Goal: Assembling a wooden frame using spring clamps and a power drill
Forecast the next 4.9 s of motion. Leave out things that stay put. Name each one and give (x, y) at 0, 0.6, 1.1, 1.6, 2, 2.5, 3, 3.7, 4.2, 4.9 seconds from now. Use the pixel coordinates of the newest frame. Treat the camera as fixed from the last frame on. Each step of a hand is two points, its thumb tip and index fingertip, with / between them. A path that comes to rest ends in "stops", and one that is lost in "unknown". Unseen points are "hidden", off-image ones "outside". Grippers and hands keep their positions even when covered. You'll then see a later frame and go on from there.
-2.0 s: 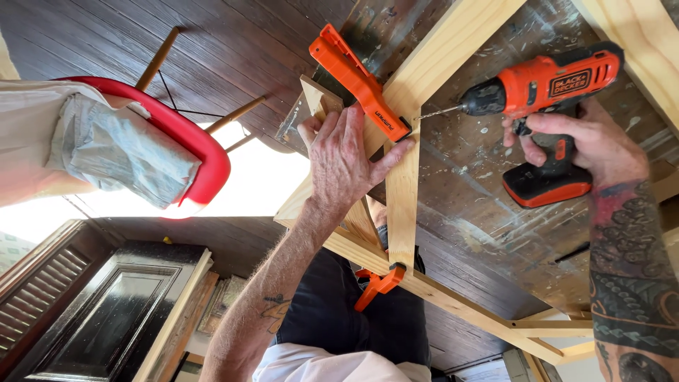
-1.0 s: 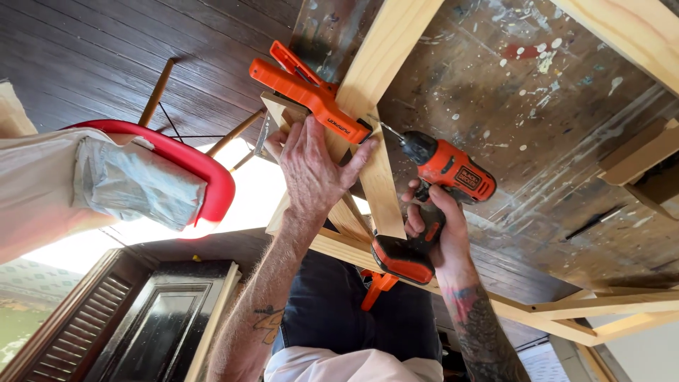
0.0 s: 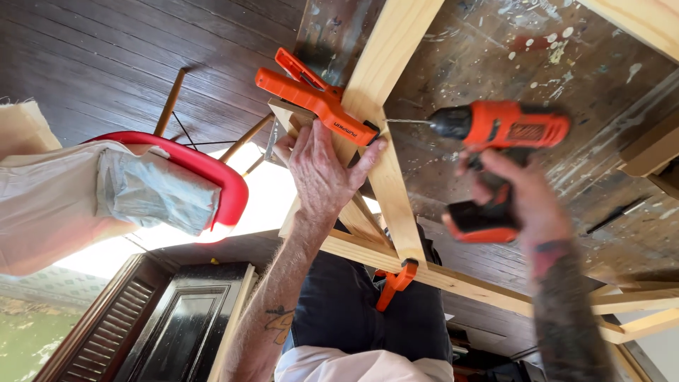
orange and black cordless drill: (506, 132) (521, 84) (520, 79) (520, 76) (522, 75) (522, 77) (521, 78) (516, 76) stops
left hand: (384, 146)/(334, 120) (385, 144)/(334, 118) (384, 144)/(335, 123) (384, 142)/(338, 123) (384, 145)/(333, 114) (390, 146)/(335, 119) (400, 121)/(319, 105) (396, 119)/(325, 105) (392, 149)/(340, 121) (389, 147)/(325, 108)
right hand: (479, 158)/(468, 147) (491, 113)/(482, 112) (494, 108)/(481, 108) (493, 105)/(481, 103) (493, 104)/(480, 102) (498, 103)/(482, 101) (497, 105)/(479, 104) (495, 105)/(476, 101) (499, 106)/(478, 113) (498, 107)/(479, 111)

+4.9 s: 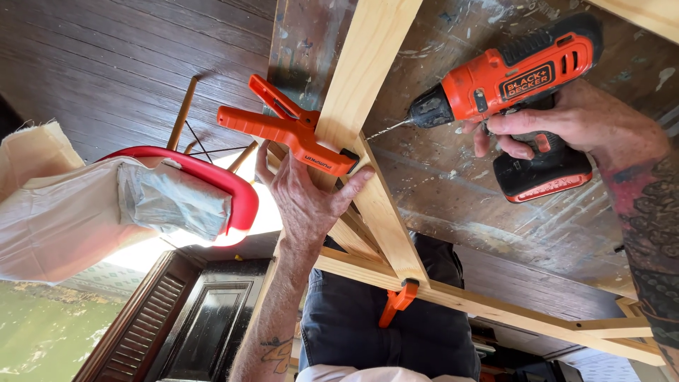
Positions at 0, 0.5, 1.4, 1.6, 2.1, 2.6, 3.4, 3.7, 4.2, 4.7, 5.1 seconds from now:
left hand: (373, 173)/(301, 134) (374, 173)/(302, 134) (370, 174)/(307, 135) (368, 173)/(309, 133) (367, 173)/(306, 131) (381, 187)/(303, 131) (379, 185)/(306, 132) stops
right hand: (493, 128)/(473, 130) (490, 128)/(468, 126) (490, 133)/(469, 139) (486, 137)/(466, 143) (483, 139)/(483, 150) (479, 138)/(483, 148) (473, 134)/(486, 150) stops

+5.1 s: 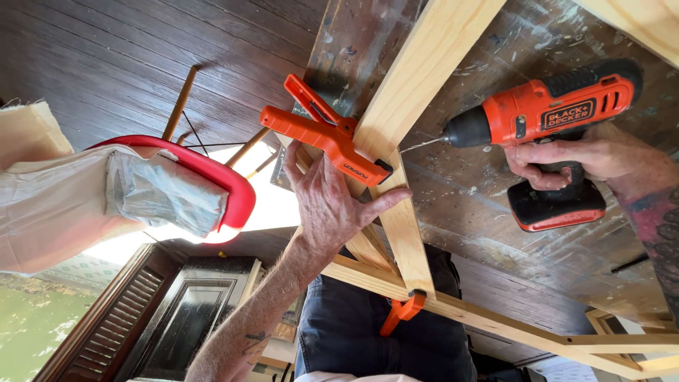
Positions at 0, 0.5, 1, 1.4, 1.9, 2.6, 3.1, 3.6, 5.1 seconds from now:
orange and black cordless drill: (553, 121) (543, 120) (527, 126) (513, 128) (503, 131) (510, 128) (529, 124) (557, 117) (604, 325)
left hand: (410, 193)/(344, 136) (409, 193)/(348, 143) (408, 192)/(347, 139) (410, 191)/(351, 139) (410, 191)/(350, 136) (411, 192)/(343, 136) (411, 193)/(343, 136) (410, 194)/(338, 138) (644, 362)/(591, 286)
right hand: (514, 154)/(523, 170) (509, 156)/(519, 172) (495, 160)/(508, 174) (484, 162)/(499, 175) (477, 165)/(477, 173) (480, 161)/(491, 171) (496, 158)/(516, 174) (520, 153)/(509, 157) (612, 322)/(620, 317)

